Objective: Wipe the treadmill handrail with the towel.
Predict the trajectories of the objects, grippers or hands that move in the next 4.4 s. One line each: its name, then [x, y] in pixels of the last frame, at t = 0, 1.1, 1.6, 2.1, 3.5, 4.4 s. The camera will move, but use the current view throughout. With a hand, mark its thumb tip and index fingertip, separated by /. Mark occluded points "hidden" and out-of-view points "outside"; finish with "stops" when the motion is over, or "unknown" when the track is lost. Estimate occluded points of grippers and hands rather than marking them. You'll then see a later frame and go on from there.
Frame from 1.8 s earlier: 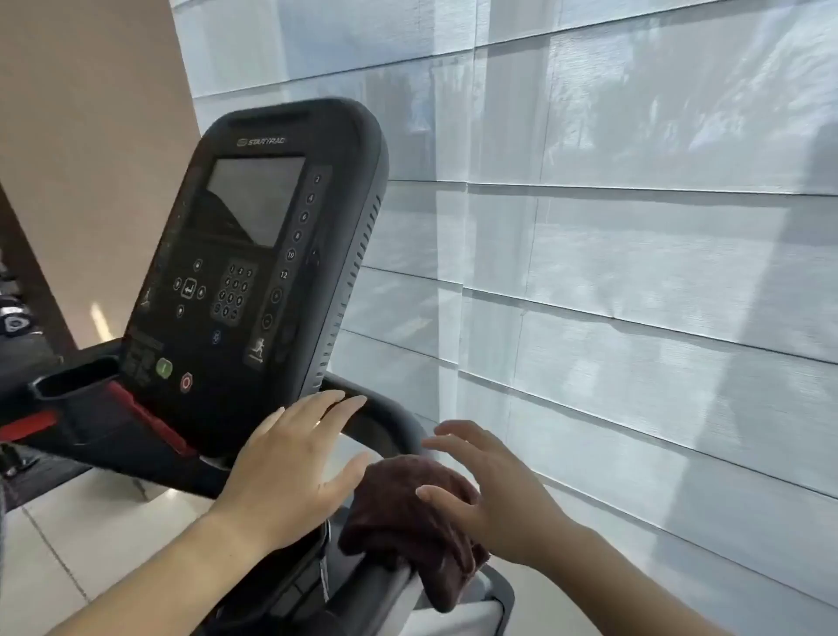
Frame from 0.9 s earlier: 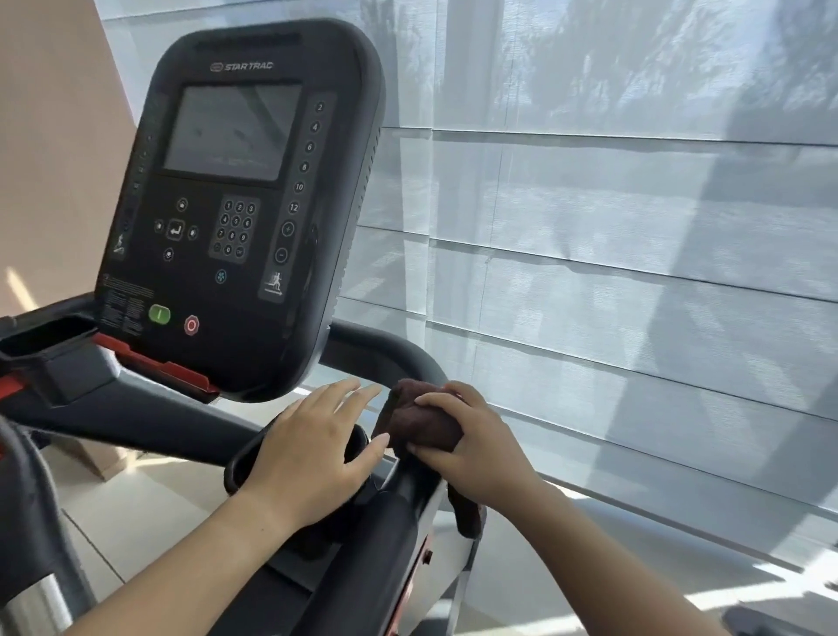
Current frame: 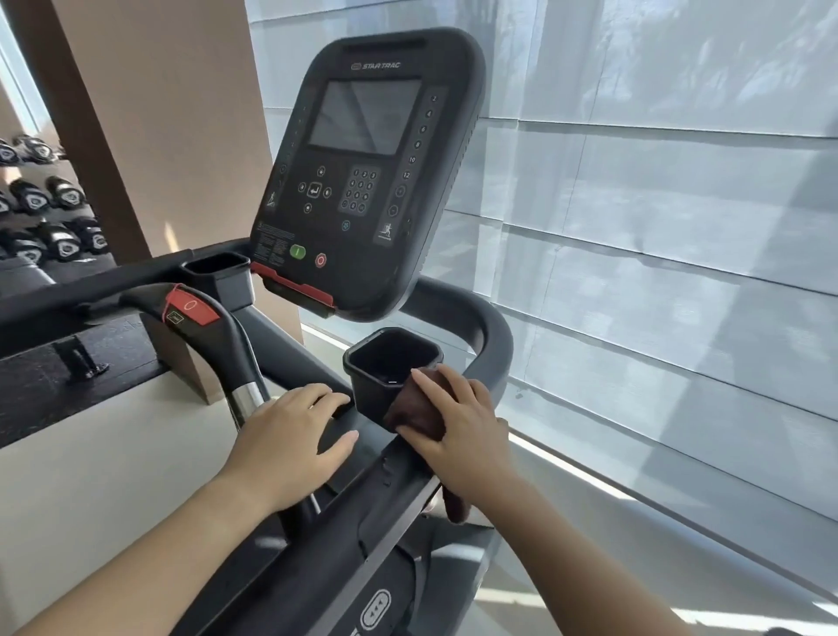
dark brown towel: [423, 409] [411, 354] [393, 322] [395, 332] [372, 344] [365, 365]
left hand: [355, 428]/[350, 393] [333, 356]/[327, 342] [325, 325]/[323, 314] [325, 328]/[322, 322] [310, 312]/[311, 306] [314, 319]/[312, 314]
right hand: [399, 423]/[414, 366] [405, 354]/[400, 323] [391, 329]/[389, 295] [393, 351]/[397, 309] [348, 341]/[347, 315] [351, 388]/[338, 355]

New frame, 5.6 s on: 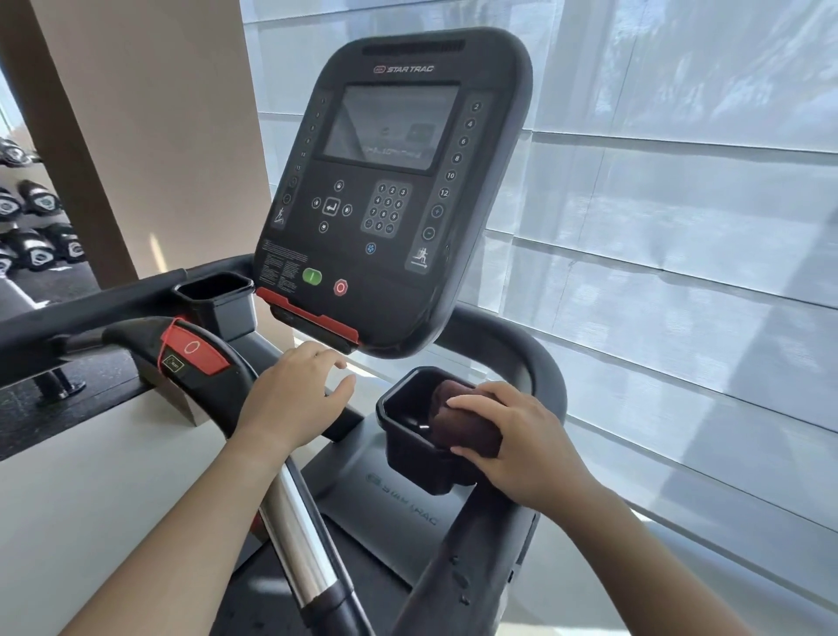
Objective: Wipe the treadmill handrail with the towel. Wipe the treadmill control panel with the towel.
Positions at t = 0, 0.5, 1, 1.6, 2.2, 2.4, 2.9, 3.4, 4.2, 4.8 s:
dark brown towel: [462, 422] [477, 464] [455, 522] [421, 608] outside outside outside outside outside outside
left hand: [350, 371]/[344, 363] [352, 377]/[356, 367] [379, 540]/[385, 512] outside outside unknown
right hand: [450, 451]/[445, 401] [454, 483]/[454, 414] [430, 560]/[427, 487] outside/[398, 546] outside outside outside outside outside outside

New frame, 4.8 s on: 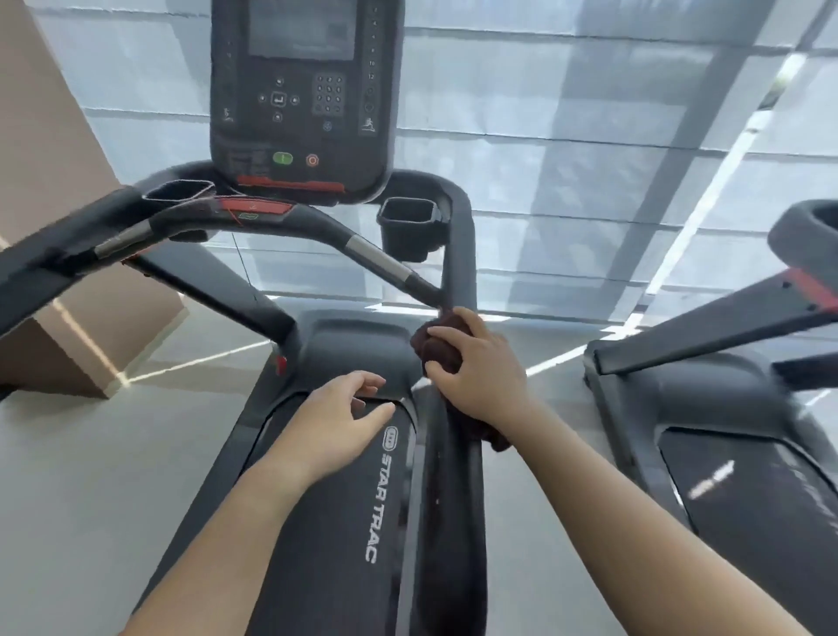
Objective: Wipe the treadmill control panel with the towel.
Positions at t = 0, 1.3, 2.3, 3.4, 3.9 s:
dark brown towel: [443, 349] [459, 362] [465, 500] [474, 397] [412, 245]
left hand: [393, 403]/[389, 378] [419, 335]/[438, 322] [458, 378]/[481, 381] [415, 334]/[435, 332] [345, 238]/[359, 232]
right hand: [428, 358]/[427, 325] [436, 373]/[462, 347] [445, 480]/[484, 487] [446, 399]/[476, 380] [397, 253]/[411, 234]

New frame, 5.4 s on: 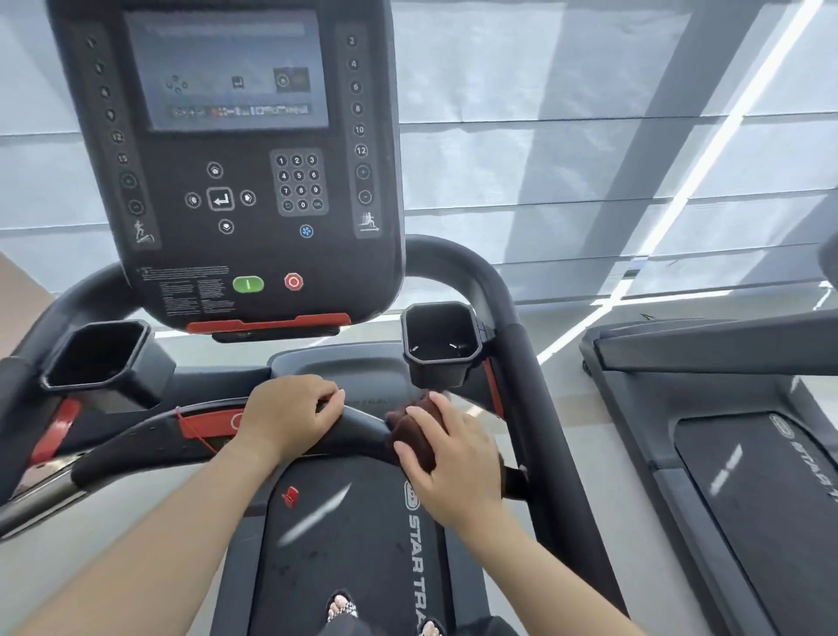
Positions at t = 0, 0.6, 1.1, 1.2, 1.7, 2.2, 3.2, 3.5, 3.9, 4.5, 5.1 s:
dark brown towel: [418, 433] [388, 418] [295, 402] [327, 405] [214, 376] [242, 415] [229, 412] [94, 425] [41, 461] [28, 474] [2, 486]
left hand: [336, 391]/[323, 408] [309, 397]/[300, 405] [216, 413]/[219, 405] [214, 414]/[218, 405] [185, 401]/[194, 410] [178, 412]/[179, 422] [137, 422]/[145, 440] [55, 450]/[75, 450] outside outside outside
right hand: [400, 438]/[406, 410] [363, 434]/[377, 404] [270, 422]/[289, 392] [299, 423]/[321, 397] [204, 349]/[218, 332] [201, 408]/[231, 364] [216, 428]/[218, 392] [89, 432]/[74, 390] [13, 493]/[28, 458] [7, 504]/[19, 468] outside/[3, 489]

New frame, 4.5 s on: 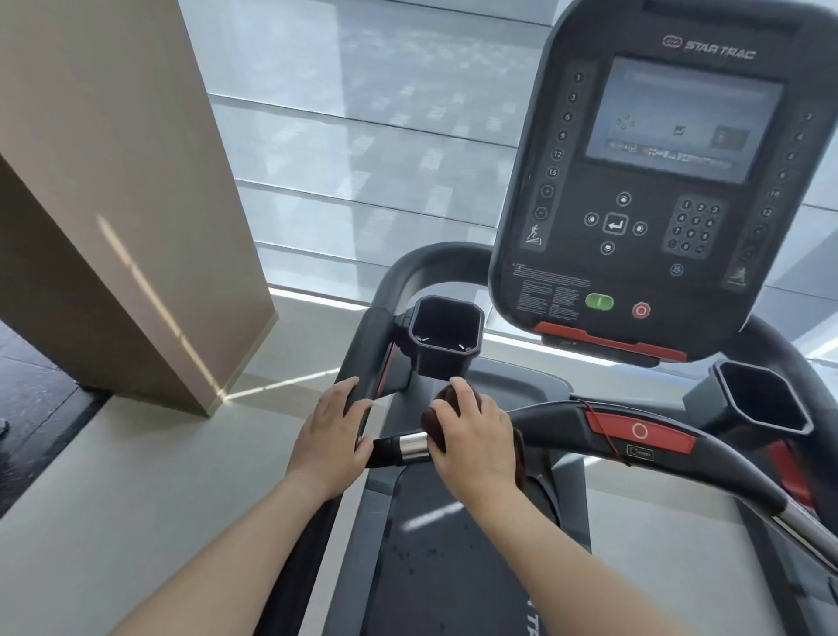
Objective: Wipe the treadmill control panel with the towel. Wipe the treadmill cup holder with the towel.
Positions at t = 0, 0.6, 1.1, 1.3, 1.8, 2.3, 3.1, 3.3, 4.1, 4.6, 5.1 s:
dark brown towel: [449, 420] [423, 422] [407, 435] [395, 436] [478, 415] [492, 378] [417, 295] [414, 295] [473, 310] [466, 329] [442, 312]
left hand: [368, 432]/[369, 400] [361, 425]/[364, 394] [351, 413]/[358, 384] [347, 413]/[357, 386] [348, 416]/[360, 386] [374, 376]/[369, 340] [386, 312]/[378, 288] [387, 312]/[379, 289] [386, 315]/[376, 293] [384, 315]/[373, 294] [371, 308]/[370, 298]
right hand: [433, 440]/[440, 412] [394, 431]/[416, 424] [388, 462]/[399, 441] [376, 472]/[386, 447] [457, 434]/[468, 415] [475, 346]/[480, 339] [401, 296]/[406, 290] [399, 292]/[408, 290] [455, 302]/[460, 298] [448, 328]/[452, 324] [424, 302]/[425, 293]

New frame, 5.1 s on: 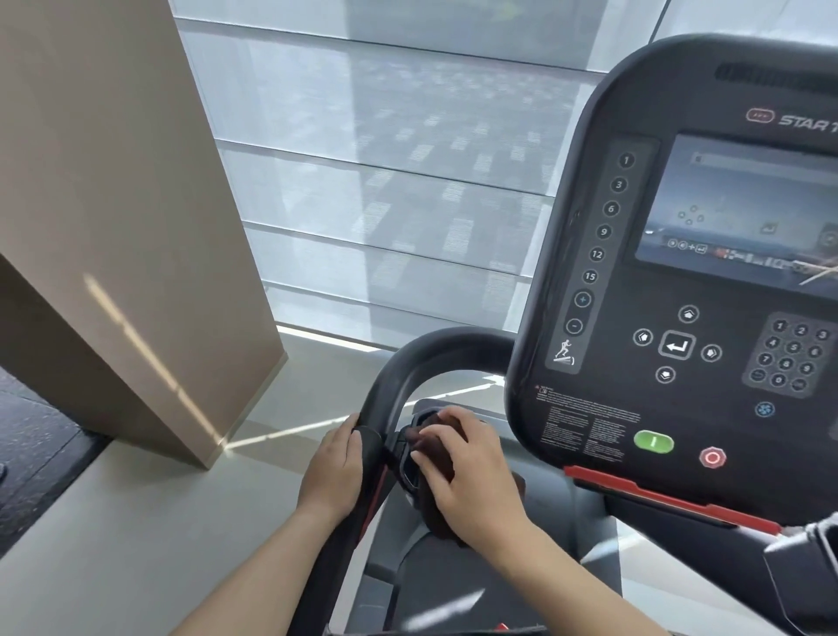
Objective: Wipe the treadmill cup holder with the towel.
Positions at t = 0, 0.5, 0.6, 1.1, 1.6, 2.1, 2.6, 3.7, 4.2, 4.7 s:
dark brown towel: [440, 464] [438, 472] [436, 474] [445, 401] [459, 451] [409, 470] [323, 488] [308, 537] [269, 617] outside
left hand: [355, 431]/[358, 409] [352, 432]/[361, 416] [352, 432]/[361, 415] [356, 431]/[368, 413] [357, 431]/[367, 419] [337, 503]/[339, 482] [285, 635]/[279, 588] outside/[291, 600] outside outside
right hand: [417, 452]/[420, 432] [419, 478]/[426, 453] [416, 489]/[422, 463] [429, 400]/[435, 381] [444, 434]/[449, 414] [385, 441]/[380, 417] [298, 521]/[309, 487] [281, 560]/[289, 528] [232, 635]/[250, 596] outside

